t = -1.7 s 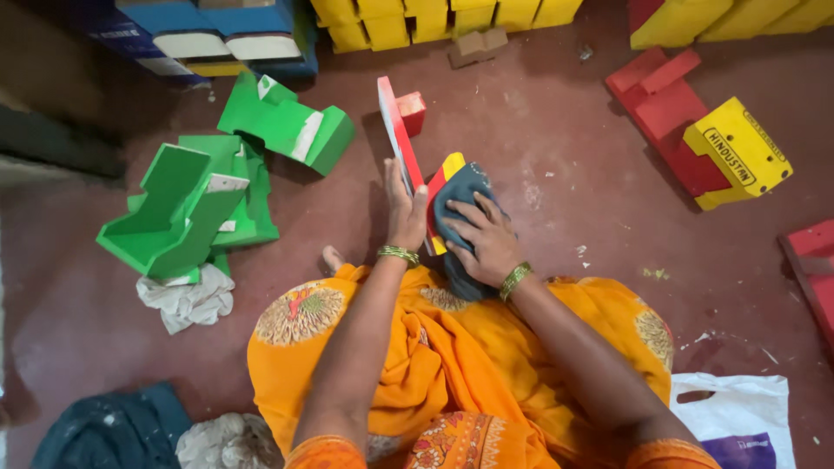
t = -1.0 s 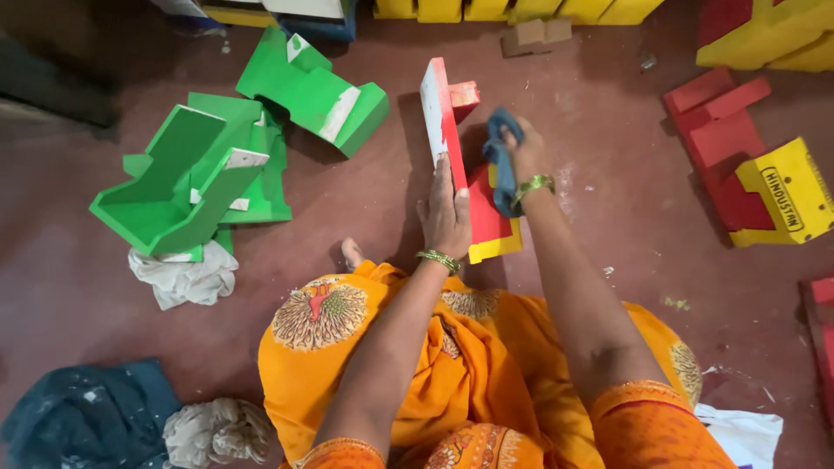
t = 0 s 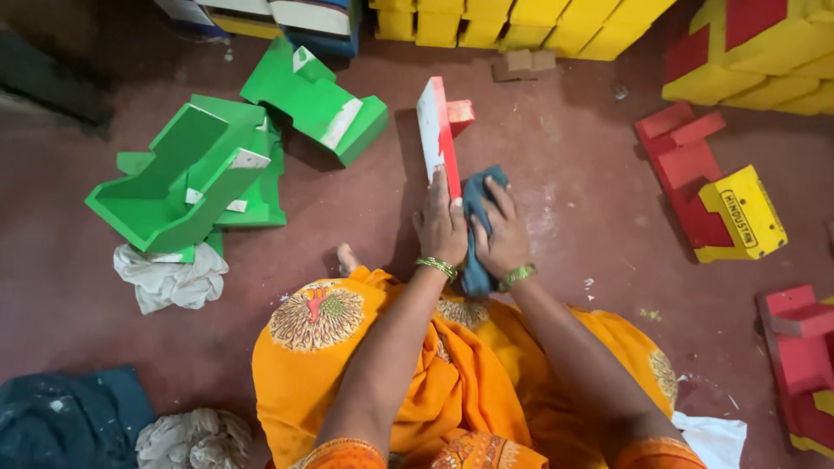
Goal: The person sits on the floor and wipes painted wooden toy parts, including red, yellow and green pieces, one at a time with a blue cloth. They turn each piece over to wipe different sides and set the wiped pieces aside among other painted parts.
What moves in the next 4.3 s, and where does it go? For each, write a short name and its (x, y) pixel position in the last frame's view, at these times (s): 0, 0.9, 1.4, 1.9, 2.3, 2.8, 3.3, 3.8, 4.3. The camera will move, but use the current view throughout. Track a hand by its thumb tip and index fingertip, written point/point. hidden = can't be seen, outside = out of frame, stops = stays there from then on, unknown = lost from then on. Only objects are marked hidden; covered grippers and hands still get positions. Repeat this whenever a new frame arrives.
red and yellow wooden toy truck body: (451, 163) (463, 177) (457, 171) (458, 176) (461, 177) (454, 181) (459, 198) (463, 185) (456, 182)
small blue wiping cloth: (481, 221) (512, 247) (484, 236) (500, 201) (517, 263) (478, 269) (452, 137) (481, 298) (517, 256)
left hand: (459, 199)/(440, 170) (466, 195)/(446, 163) (465, 197)/(446, 166) (464, 202)/(445, 170) (468, 192)/(447, 159) (431, 175)/(405, 144) (429, 152)/(400, 127) (444, 154)/(410, 125) (458, 206)/(427, 169)
right hand: (473, 217)/(475, 194) (516, 213)/(518, 196) (483, 229)/(484, 203) (504, 144)/(509, 154) (522, 224)/(530, 228) (484, 253)/(480, 236) (435, 104)/(440, 89) (472, 284)/(473, 267) (526, 223)/(529, 219)

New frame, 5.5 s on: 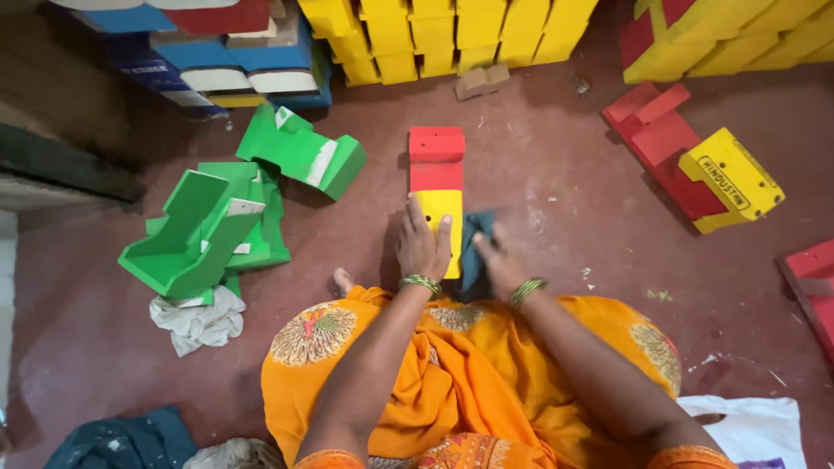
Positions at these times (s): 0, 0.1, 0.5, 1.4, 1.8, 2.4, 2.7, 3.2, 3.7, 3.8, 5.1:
red and yellow wooden toy truck body: (437, 198) (437, 199) (438, 197) (462, 224) (457, 230) (469, 190) (469, 190) (454, 240) (455, 243) (453, 244) (449, 247)
small blue wiping cloth: (476, 250) (472, 247) (466, 200) (530, 252) (515, 246) (474, 256) (429, 239) (388, 198) (384, 204) (380, 209) (356, 185)
left hand: (451, 220)/(408, 194) (454, 225)/(410, 197) (475, 237)/(411, 199) (454, 272)/(435, 203) (474, 244)/(443, 213) (480, 228)/(482, 209) (400, 186)/(395, 195) (455, 212)/(459, 199) (452, 226)/(464, 213) (451, 222)/(466, 213) (415, 204)/(433, 195)
right hand: (483, 231)/(486, 219) (466, 231)/(469, 222) (461, 188)/(464, 179) (539, 224)/(544, 216) (525, 221)/(529, 213) (466, 256)/(474, 198) (476, 228)/(497, 176) (494, 231)/(498, 185) (493, 232)/(496, 184) (492, 232)/(495, 185) (493, 230)/(492, 190)

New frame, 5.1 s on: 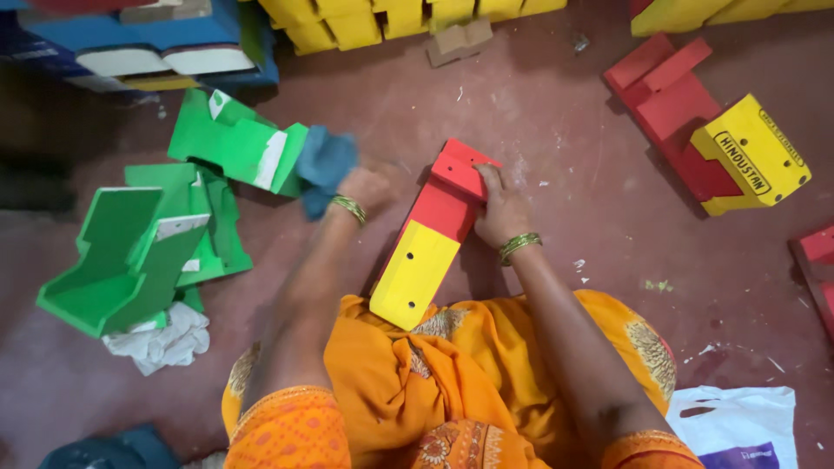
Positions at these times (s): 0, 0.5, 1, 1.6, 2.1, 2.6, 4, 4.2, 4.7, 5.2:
small blue wiping cloth: (325, 167) (564, 195) (474, 210) (522, 213) (515, 230) (508, 216) (549, 220) (504, 143) (580, 157) (504, 247)
left hand: (392, 184)/(412, 172) (561, 174)/(558, 161) (468, 256)/(425, 190) (465, 247)/(433, 190) (466, 249)/(432, 191) (465, 249)/(432, 192) (461, 245)/(427, 192) (456, 248)/(423, 194) (460, 249)/(425, 194) (457, 248)/(418, 185)
right hand: (480, 210)/(478, 166) (549, 226)/(536, 150) (484, 204)/(472, 178) (480, 194)/(456, 165) (494, 194)/(476, 171) (473, 202)/(467, 176) (557, 173)/(561, 162) (505, 135)/(488, 115) (532, 177)/(533, 175) (472, 222)/(454, 206)

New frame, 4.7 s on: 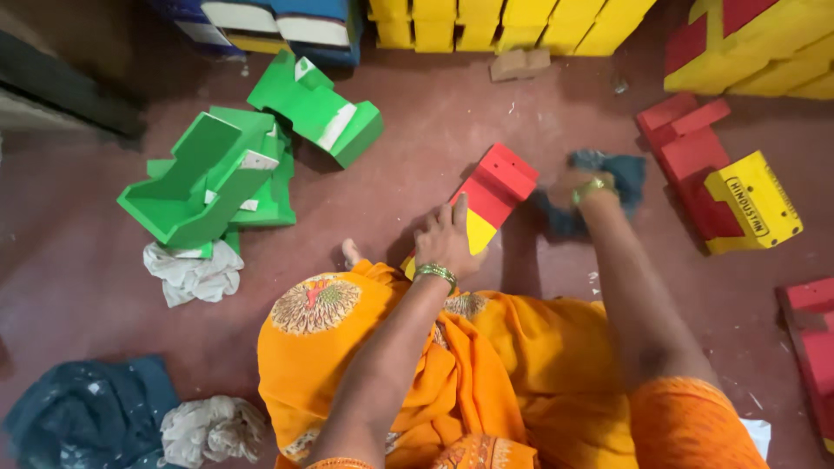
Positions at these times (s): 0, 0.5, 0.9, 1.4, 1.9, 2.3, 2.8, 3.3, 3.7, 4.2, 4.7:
small blue wiping cloth: (599, 189) (521, 256) (524, 239) (523, 257) (543, 268) (511, 243) (520, 243) (515, 254) (529, 240) stops
left hand: (481, 250)/(459, 194) (478, 248)/(456, 183) (480, 253)/(456, 185) (482, 250)/(454, 183) (469, 240)/(439, 166) (448, 231)/(416, 157) (467, 245)/(446, 173) (470, 242)/(450, 174) stops
right hand: (553, 200)/(554, 200) (495, 228)/(481, 211) (484, 206)/(475, 191) (500, 209)/(496, 197) (544, 237)/(561, 234) (488, 234)/(485, 216) (477, 237)/(471, 223) (490, 241)/(475, 224) (530, 203)/(541, 180) (523, 209)/(530, 186) (532, 204)/(542, 176)

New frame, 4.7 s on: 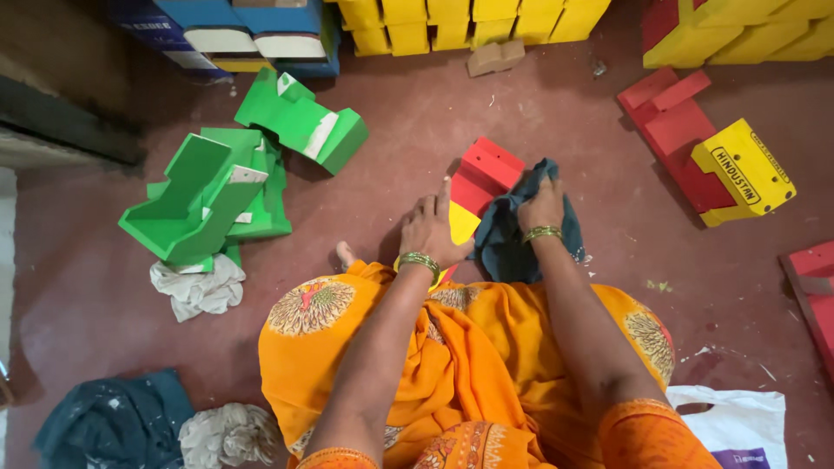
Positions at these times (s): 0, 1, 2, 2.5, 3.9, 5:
red and yellow wooden toy truck body: (464, 208) (487, 178) stops
small blue wiping cloth: (521, 229) (507, 251) (479, 231) (509, 233) (509, 238) (504, 233)
left hand: (469, 241)/(442, 176) (472, 228)/(483, 202) (461, 168)/(476, 145) (481, 169)/(509, 171) (481, 174)/(498, 163) (454, 223)/(455, 210)
right hand: (525, 194)/(533, 165) (524, 248)/(507, 232) (561, 244)/(535, 222) (565, 210)/(555, 193) (532, 229)/(538, 224) (501, 234)/(510, 197)

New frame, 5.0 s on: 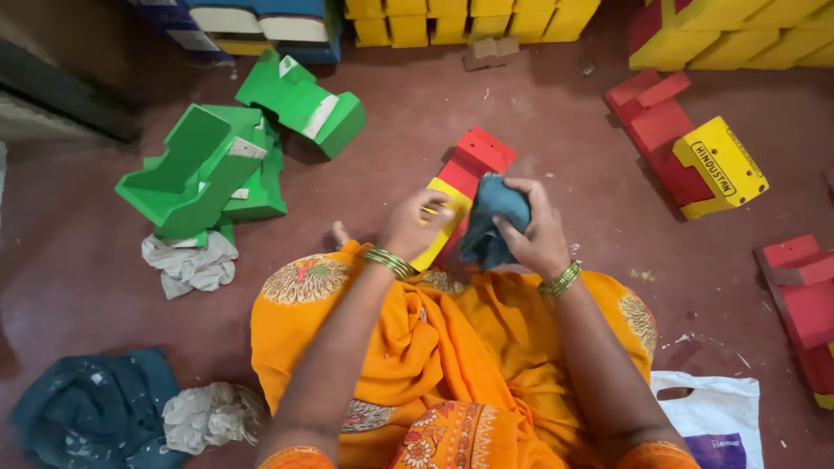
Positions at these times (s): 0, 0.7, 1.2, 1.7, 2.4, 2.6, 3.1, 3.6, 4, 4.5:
red and yellow wooden toy truck body: (456, 197) (454, 185) (450, 179) (431, 190) stops
small blue wiping cloth: (495, 219) (464, 205) (461, 212) (480, 181) (458, 194) (459, 191) (495, 174) (459, 212) (507, 174) (467, 235)
left hand: (447, 211)/(448, 199) (414, 178)/(394, 169) (416, 173)/(404, 160) (459, 233)/(478, 209) (399, 169)/(395, 183) (407, 172)/(393, 184) (423, 178)/(443, 180) (430, 186)/(446, 169) (444, 190)/(457, 188) (449, 186)/(441, 167)
right hand: (492, 220)/(502, 184) (426, 245)/(422, 225) (420, 248)/(416, 228) (519, 162)/(507, 141) (474, 173)/(475, 156) (474, 168)/(474, 152) (489, 173)/(506, 141) (462, 204)/(470, 168) (494, 168)/(510, 164) (472, 192)/(457, 212)

